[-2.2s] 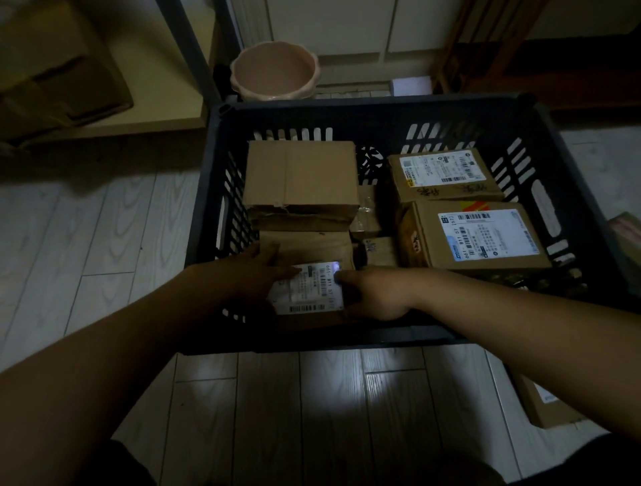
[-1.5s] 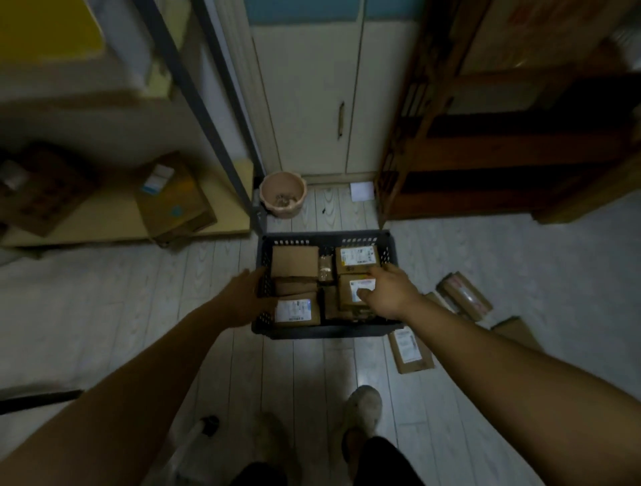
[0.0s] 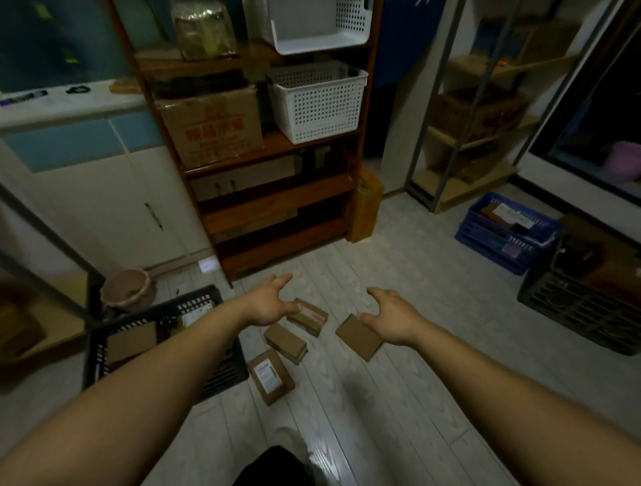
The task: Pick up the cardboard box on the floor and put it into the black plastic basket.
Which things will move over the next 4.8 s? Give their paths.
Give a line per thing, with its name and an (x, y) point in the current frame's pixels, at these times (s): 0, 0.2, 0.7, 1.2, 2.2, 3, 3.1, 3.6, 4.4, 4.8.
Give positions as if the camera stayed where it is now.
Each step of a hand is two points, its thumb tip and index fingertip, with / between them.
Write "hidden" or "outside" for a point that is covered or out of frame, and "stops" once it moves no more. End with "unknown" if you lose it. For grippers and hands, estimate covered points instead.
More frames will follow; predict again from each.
clear-taped cardboard box with small white label: (285, 342) (285, 342) (285, 342) (285, 342) (279, 308) (233, 224) (218, 222) (107, 238) (86, 250) (116, 257)
left hand: (302, 304)/(291, 269) (298, 284)/(286, 263) (285, 280)/(262, 281) (285, 323)/(265, 316) (264, 308)/(259, 308) (211, 234)/(196, 219) (191, 234)/(173, 214) (62, 256)/(29, 234) (52, 254)/(34, 236) (83, 264)/(79, 240)
right hand: (356, 311)/(370, 284) (363, 297)/(376, 276) (336, 276)/(341, 273) (305, 325)/(306, 316) (289, 306)/(294, 296) (256, 224)/(264, 196) (243, 221)/(249, 190) (136, 242)/(151, 200) (102, 250)/(122, 221) (125, 260)/(144, 235)

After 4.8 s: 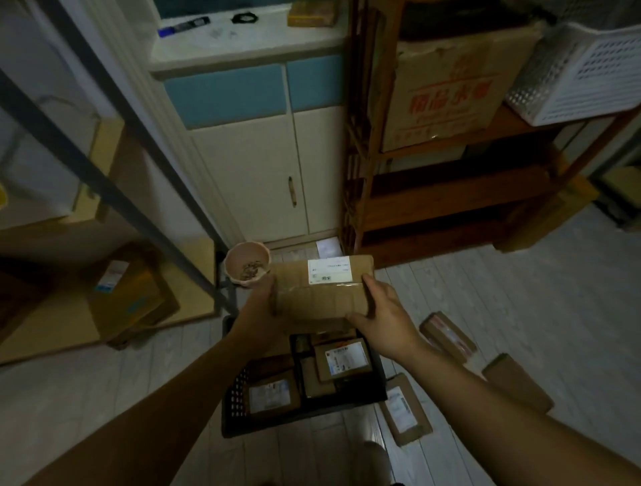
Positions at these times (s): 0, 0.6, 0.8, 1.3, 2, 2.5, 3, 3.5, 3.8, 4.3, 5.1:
clear-taped cardboard box with small white label: (320, 291) (317, 324) (315, 322) (327, 316) (328, 321) (334, 322) stops
left hand: (297, 311)/(291, 272) (303, 338)/(291, 318) (304, 335)/(292, 317) (313, 332)/(307, 314) (313, 334)/(303, 308) (298, 371)/(274, 327) outside/(443, 395) outside outside outside (634, 395)/(583, 375)
right hand: (347, 310)/(365, 267) (330, 335)/(336, 314) (330, 328)/(334, 310) (342, 328)/(340, 313) (346, 335)/(350, 309) (402, 329)/(413, 301) outside outside outside outside outside

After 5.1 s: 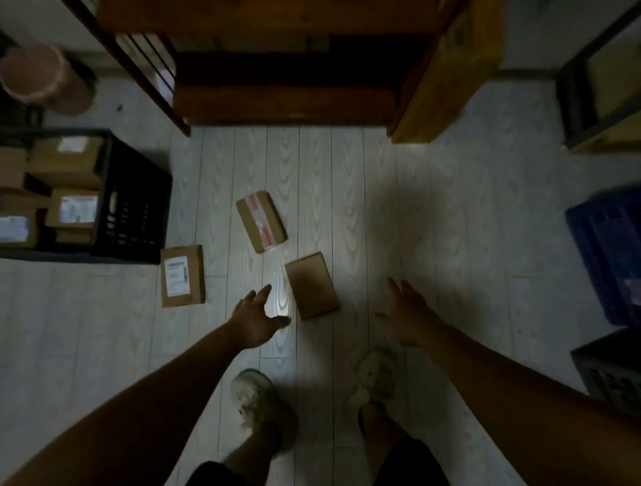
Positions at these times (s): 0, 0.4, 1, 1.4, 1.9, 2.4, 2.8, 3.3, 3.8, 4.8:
plain flat cardboard box: (311, 286) (311, 286) (310, 278) (280, 262) hidden hidden hidden hidden hidden outside
left hand: (290, 314)/(267, 281) (293, 296)/(272, 279) (301, 294)/(288, 272) (246, 289)/(231, 244) unknown
right hand: (371, 309)/(389, 273) (323, 291)/(337, 268) (323, 286)/(330, 269) (313, 277)/(320, 241) unknown

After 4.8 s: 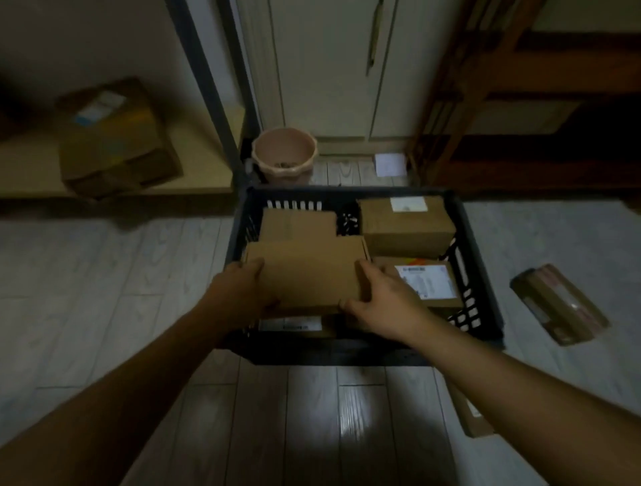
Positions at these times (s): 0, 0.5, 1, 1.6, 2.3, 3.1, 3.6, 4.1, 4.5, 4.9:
plain flat cardboard box: (306, 274) (303, 292) (299, 297) (292, 297) stops
left hand: (280, 297)/(258, 257) (281, 314)/(278, 275) (278, 317)/(277, 285) (282, 297)/(270, 252) unknown
right hand: (338, 297)/(357, 256) (329, 319)/(337, 288) (320, 321)/(328, 299) (351, 295)/(359, 279) unknown

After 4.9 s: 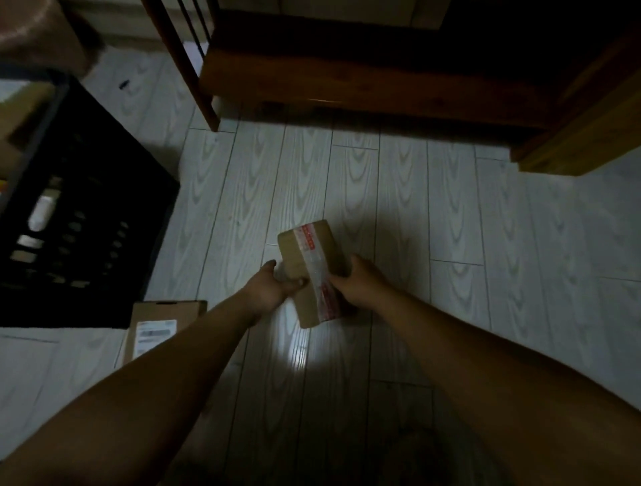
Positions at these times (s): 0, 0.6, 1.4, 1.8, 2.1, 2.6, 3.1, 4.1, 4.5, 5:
cardboard box with red and white tape: (314, 273) (300, 175) hidden hidden hidden hidden hidden outside outside outside
left hand: (308, 283)/(276, 262) (283, 196)/(232, 96) unknown
right hand: (324, 274)/(343, 257) (331, 177)/(353, 144) unknown

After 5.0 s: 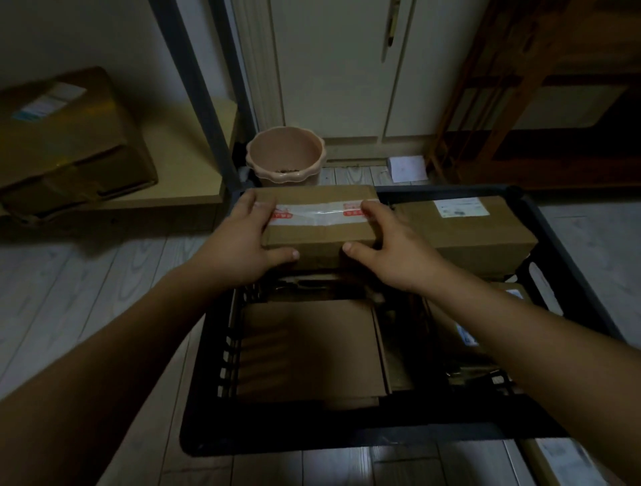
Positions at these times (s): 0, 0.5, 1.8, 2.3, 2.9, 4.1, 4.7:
cardboard box with red and white tape: (317, 220) (312, 313) (306, 317) (316, 321) stops
left hand: (301, 254)/(276, 190) (279, 362)/(288, 269) (287, 324)/(281, 254) (307, 280)/(278, 225) unknown
right hand: (344, 242)/(359, 196) (345, 358)/(351, 291) (340, 338)/(337, 266) (436, 279)/(446, 224) unknown

